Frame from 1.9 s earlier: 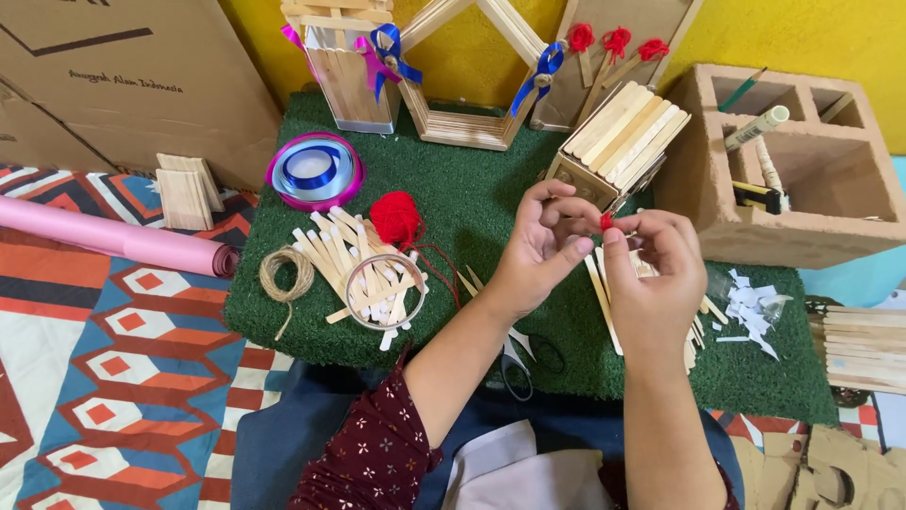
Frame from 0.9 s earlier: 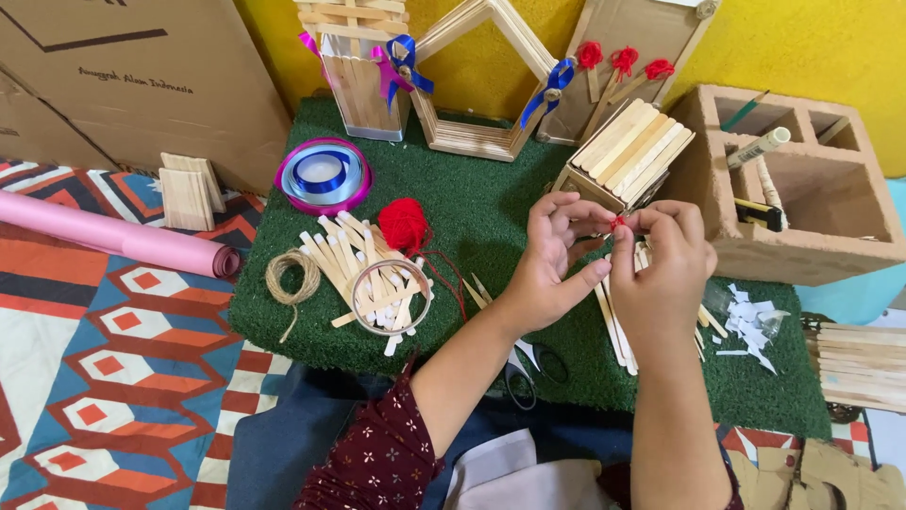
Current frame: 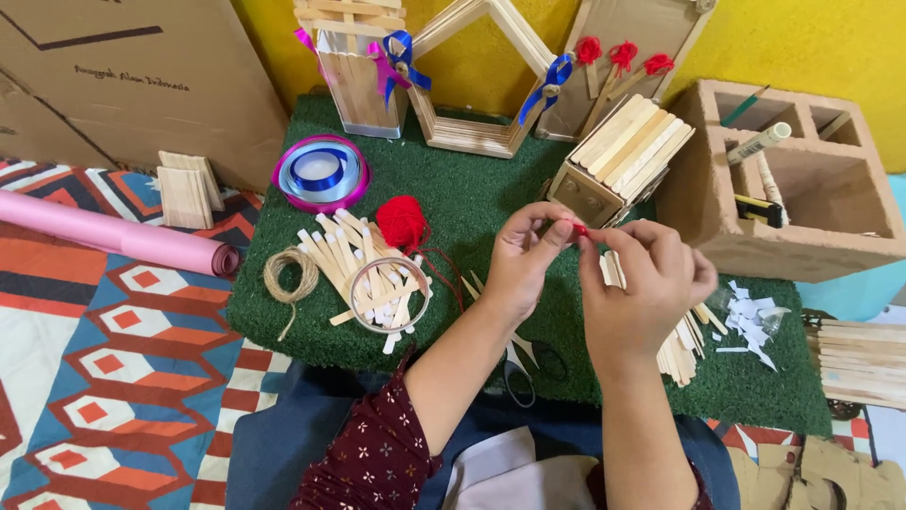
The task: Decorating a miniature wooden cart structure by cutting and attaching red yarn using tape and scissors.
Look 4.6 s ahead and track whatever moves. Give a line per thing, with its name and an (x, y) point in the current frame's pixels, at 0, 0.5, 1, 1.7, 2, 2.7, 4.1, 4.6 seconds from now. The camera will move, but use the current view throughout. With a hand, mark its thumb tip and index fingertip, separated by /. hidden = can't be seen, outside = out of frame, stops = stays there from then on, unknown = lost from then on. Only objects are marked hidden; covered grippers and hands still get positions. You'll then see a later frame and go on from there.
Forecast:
short piece of red yarn: (580, 231) (584, 236) (572, 226) (590, 236) (585, 242) (577, 245) (571, 220) (573, 211)
left hand: (571, 221)/(570, 217) (569, 222)/(570, 219) (548, 213)/(558, 210) (571, 226)/(544, 158) (548, 228)/(547, 186) (564, 247)/(567, 234) (556, 214)/(568, 217) (545, 217)/(544, 181)
right hand: (588, 227)/(591, 231) (595, 243)/(598, 245) (581, 239)/(588, 232) (596, 245)/(597, 236) (588, 248)/(588, 242) (596, 259)/(592, 259) (587, 230)/(587, 234) (586, 223)/(590, 228)

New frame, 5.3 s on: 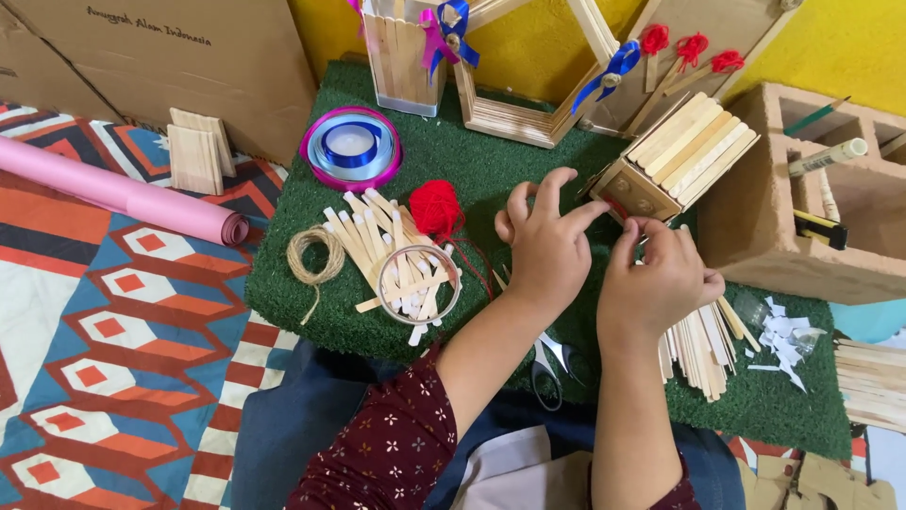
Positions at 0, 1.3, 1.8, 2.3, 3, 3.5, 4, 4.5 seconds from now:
short piece of red yarn: (616, 214) (620, 209) (621, 211) (621, 208) (626, 207) (634, 214) stops
left hand: (568, 222)/(605, 214) (570, 236)/(598, 202) (577, 242)/(613, 210) (582, 244)/(610, 206) (584, 242)/(609, 205) (587, 245)/(615, 210) (601, 245)/(624, 214) (609, 252)/(621, 214)
right hand: (631, 218)/(632, 224) (633, 235)/(631, 219) (627, 238)/(628, 218) (625, 241)/(628, 216) (626, 251)/(639, 219) stops

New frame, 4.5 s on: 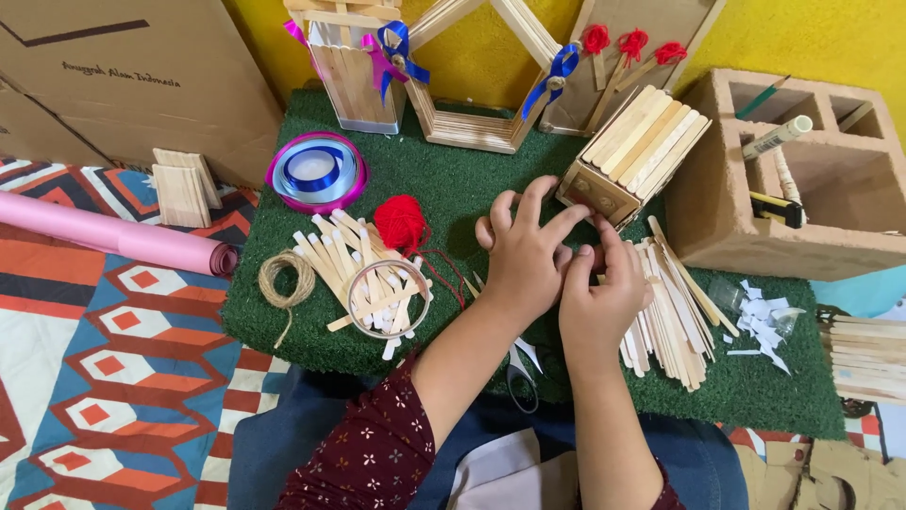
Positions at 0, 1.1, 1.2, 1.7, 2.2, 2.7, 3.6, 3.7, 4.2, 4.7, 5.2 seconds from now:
left hand: (577, 251)/(584, 213) (562, 245)/(587, 208) (562, 244)/(591, 204) (547, 243)/(566, 204) (550, 242)/(565, 201) (554, 244)/(565, 198) (556, 246)/(562, 205) (555, 245)/(563, 197) (555, 246)/(566, 197) (555, 245)/(568, 200) (553, 242)/(570, 207)
right hand: (584, 248)/(595, 216) (599, 225)/(671, 189) (596, 220)/(675, 174) (597, 217)/(652, 174) (592, 216)/(653, 172) (594, 210)/(657, 171) (595, 214)/(652, 172) stops

